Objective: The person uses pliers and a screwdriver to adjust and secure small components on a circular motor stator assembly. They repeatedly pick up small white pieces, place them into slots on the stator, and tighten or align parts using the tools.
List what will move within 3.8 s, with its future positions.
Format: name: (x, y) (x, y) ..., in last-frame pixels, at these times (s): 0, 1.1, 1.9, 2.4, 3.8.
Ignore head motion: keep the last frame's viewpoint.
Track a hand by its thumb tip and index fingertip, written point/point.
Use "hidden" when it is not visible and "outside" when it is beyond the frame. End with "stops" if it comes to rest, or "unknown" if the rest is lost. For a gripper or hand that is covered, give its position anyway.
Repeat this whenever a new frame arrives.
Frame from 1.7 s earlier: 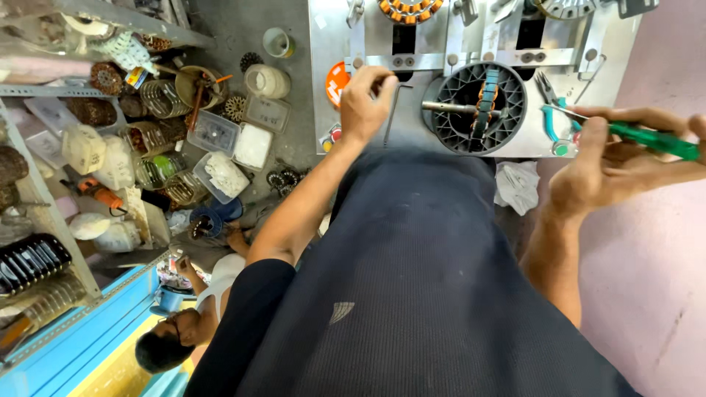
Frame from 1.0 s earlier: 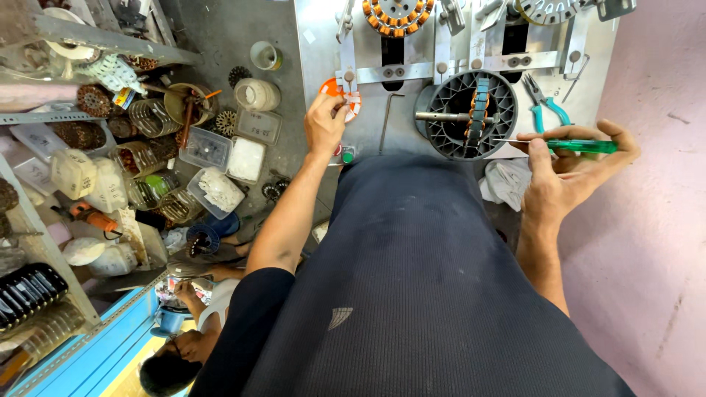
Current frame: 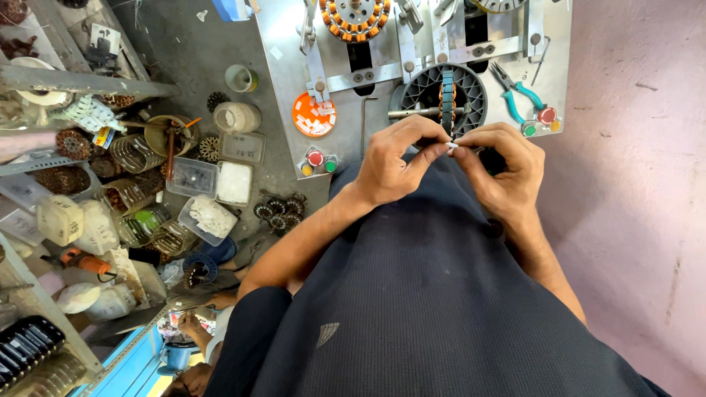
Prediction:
green-handled screwdriver: hidden (486, 149) (488, 149) (488, 148) (493, 133)
copper-wound stator with shaft: (447, 105) (450, 128) stops
small white insulating piece: (452, 147) (461, 127) (460, 127) (461, 127) hidden
left hand: (444, 145)/(442, 136) (443, 133)/(461, 106) (445, 137)/(457, 110) (446, 136)/(457, 110) (444, 129)/(460, 109)
right hand: (457, 146)/(466, 137) (464, 129)/(472, 123) stops

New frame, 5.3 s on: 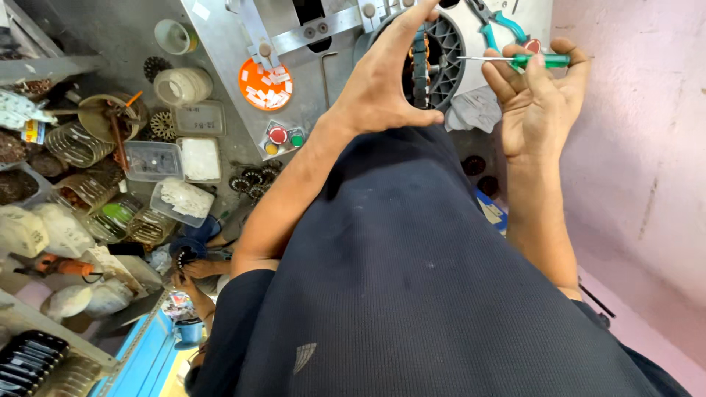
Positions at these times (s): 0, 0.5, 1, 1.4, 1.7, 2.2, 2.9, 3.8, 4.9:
green-handled screwdriver: (518, 61) (498, 103) (469, 87) (507, 71) (489, 58) (491, 62) outside (615, 78) (466, 151)
copper-wound stator with shaft: (420, 68) (423, 72) (418, 79) (420, 84) (421, 82) (424, 78) (427, 71) stops
left hand: (435, 123)/(429, 4) (424, 86)/(442, 32) (421, 90)/(443, 47) (425, 83)/(444, 52) (430, 77)/(446, 46) (438, 68)/(455, 37) (299, 58)/(293, 58) (286, 67)/(280, 62) (416, 136)/(418, 134)
right hand: (535, 56)/(558, 39) (472, 94)/(547, 96) (456, 85)/(493, 91) (482, 69)/(542, 64) (466, 65)/(511, 48) (471, 75)/(517, 51) outside (602, 59)/(629, 14) (430, 138)/(440, 127)

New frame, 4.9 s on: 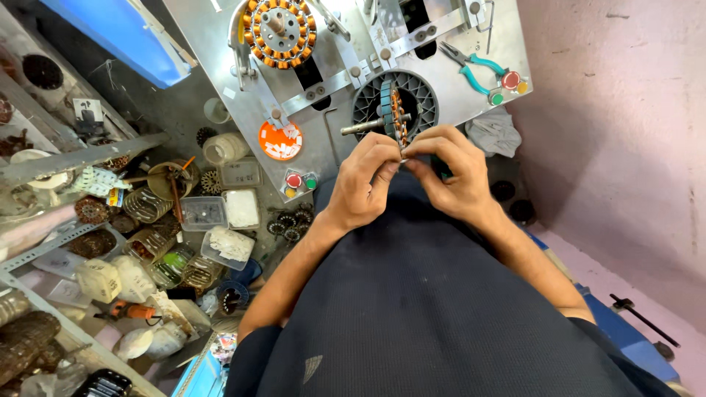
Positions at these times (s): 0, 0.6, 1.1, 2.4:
green-handled screwdriver: (440, 168) (447, 147) (442, 148) (455, 105)
copper-wound stator with shaft: (392, 116) (403, 130) (411, 128) (426, 125)
small white insulating piece: (403, 161) (415, 132) (417, 125) hidden
left hand: (397, 160)/(397, 158) (390, 137)/(404, 101) (405, 132)/(410, 104) (406, 135)/(412, 98)
right hand: (410, 161)/(413, 150) (418, 137)/(427, 129) (419, 127)/(423, 124) (426, 127)/(431, 118)

